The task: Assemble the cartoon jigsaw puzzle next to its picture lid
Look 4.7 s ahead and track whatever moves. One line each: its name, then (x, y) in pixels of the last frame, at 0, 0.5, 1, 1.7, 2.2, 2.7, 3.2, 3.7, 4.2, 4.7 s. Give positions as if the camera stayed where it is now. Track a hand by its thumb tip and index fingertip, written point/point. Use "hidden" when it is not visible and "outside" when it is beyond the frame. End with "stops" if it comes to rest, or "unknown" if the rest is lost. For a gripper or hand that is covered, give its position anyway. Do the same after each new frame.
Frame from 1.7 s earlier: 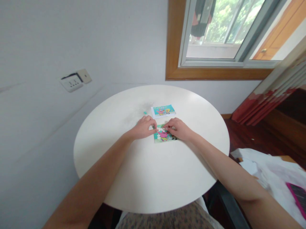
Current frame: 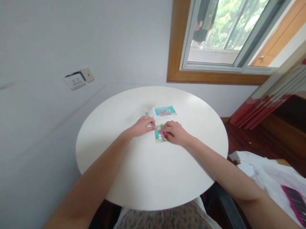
teal jigsaw piece: hidden hidden (139, 127) (138, 126) (138, 125) (138, 125) (144, 125) (155, 125) (158, 125) (162, 125)
left hand: (156, 128)/(154, 127) (159, 133)/(156, 128) (146, 119)/(148, 119) (138, 128)/(139, 125) (139, 128)/(140, 125) (139, 128)/(139, 127) (148, 127)/(148, 126) (158, 130)/(160, 126) (160, 128)/(158, 128) (161, 127)/(161, 127)
right hand: (168, 133)/(160, 132) (173, 125)/(168, 123) (173, 125)/(168, 124) (172, 126)/(167, 126) (172, 126)/(167, 126) (172, 127)/(166, 126) (172, 127)/(166, 126) (172, 127)/(166, 127) (172, 127)/(166, 127) (168, 128)/(165, 127)

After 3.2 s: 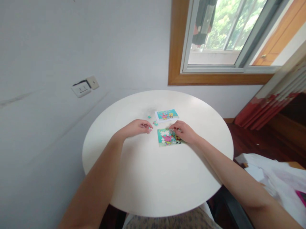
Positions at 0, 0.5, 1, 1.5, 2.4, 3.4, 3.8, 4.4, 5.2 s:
teal jigsaw piece: (148, 128) (158, 129) (161, 129) (165, 129) (165, 129) (161, 132) (164, 130) (166, 131) (167, 129)
left hand: (151, 131)/(152, 129) (161, 134)/(163, 130) (163, 132)/(162, 131) (164, 130)/(164, 130) (165, 129)/(163, 132) (162, 134)/(160, 133) (165, 129)/(163, 130) (167, 131)/(164, 133) (168, 133)/(166, 135)
right hand: (175, 130)/(169, 130) (175, 130)/(169, 130) (175, 130)/(169, 130) (171, 131)/(168, 130) (168, 129)/(167, 131) (169, 130)/(167, 131) (170, 130)/(168, 131) (170, 130)/(169, 131) (168, 127)/(169, 131)

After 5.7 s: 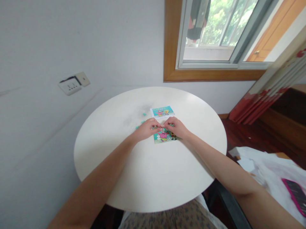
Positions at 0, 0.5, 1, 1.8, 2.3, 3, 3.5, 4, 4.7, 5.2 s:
teal jigsaw piece: (162, 126) (156, 129) (155, 134) (156, 133) (156, 134) (156, 134) (156, 133) (157, 130) (156, 127) (157, 127)
left hand: (163, 130)/(162, 129) (158, 132)/(157, 132) (156, 135)/(155, 137) (156, 133)/(155, 135) (155, 135)/(155, 133) (155, 138)/(155, 134) (157, 138)/(157, 133) (159, 133)/(154, 135) (157, 128)/(154, 131) (158, 128)/(154, 131)
right hand: (163, 126)/(164, 129) (163, 126)/(164, 129) (163, 128)/(164, 131) (159, 132)/(161, 133) (160, 133)/(161, 134) (159, 135)/(160, 135) (160, 130)/(161, 132) (161, 125)/(160, 129) (163, 125)/(162, 129) (171, 120)/(167, 122)

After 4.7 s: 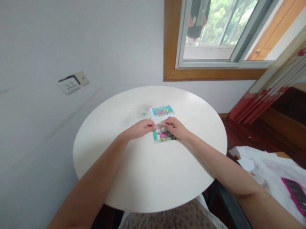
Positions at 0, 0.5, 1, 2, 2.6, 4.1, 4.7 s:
teal jigsaw piece: (156, 127) (157, 127) (157, 126) (156, 126) (157, 126) (160, 125) (162, 125)
left hand: (156, 128)/(153, 131) (158, 127)/(154, 131) (158, 125)/(155, 129) (157, 125)/(155, 127) (158, 127)/(156, 128) (163, 126)/(160, 127) (164, 126)/(162, 127)
right hand: (163, 124)/(162, 129) (171, 120)/(167, 122) (169, 122)/(167, 123) (171, 121)/(168, 123) stops

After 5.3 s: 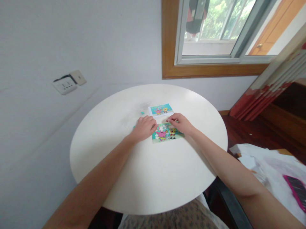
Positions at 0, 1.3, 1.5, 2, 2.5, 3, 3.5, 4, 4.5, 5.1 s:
left hand: (157, 125)/(154, 128) (157, 125)/(153, 127) (157, 127)/(153, 128) (157, 128)/(153, 129) (157, 128)/(154, 128) (143, 118)/(145, 118) (138, 118)/(141, 117) (137, 120)/(142, 118) (139, 123)/(141, 121) (139, 123)/(141, 121)
right hand: (169, 120)/(166, 123) (166, 129)/(160, 128) (167, 130)/(159, 129) (166, 131)/(159, 129) (166, 131)/(160, 129) (168, 128)/(162, 126) (166, 130)/(159, 127) (169, 121)/(164, 120) (149, 119)/(145, 118) (146, 120)/(143, 119)

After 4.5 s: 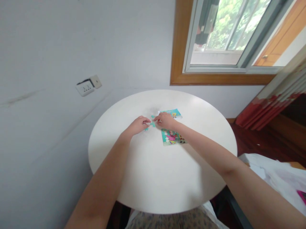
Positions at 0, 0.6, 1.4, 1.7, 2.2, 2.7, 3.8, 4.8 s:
teal jigsaw piece with pink marking: (156, 122) (153, 122) (154, 121) (160, 122) (170, 125) (175, 123) (174, 125) (170, 127)
left hand: (149, 125)/(151, 123) (149, 125)/(150, 123) (152, 123)/(151, 125) (159, 124)/(159, 126) (171, 126)/(169, 130) (163, 129)/(164, 129) (162, 130)/(164, 129) (169, 124)/(168, 127)
right hand: (159, 122)/(154, 121) (156, 123)/(153, 122) (158, 121)/(155, 121) (164, 123)/(160, 123) (173, 131)/(170, 126) (176, 124)/(174, 124) (175, 126)/(174, 127) (172, 129)/(173, 127)

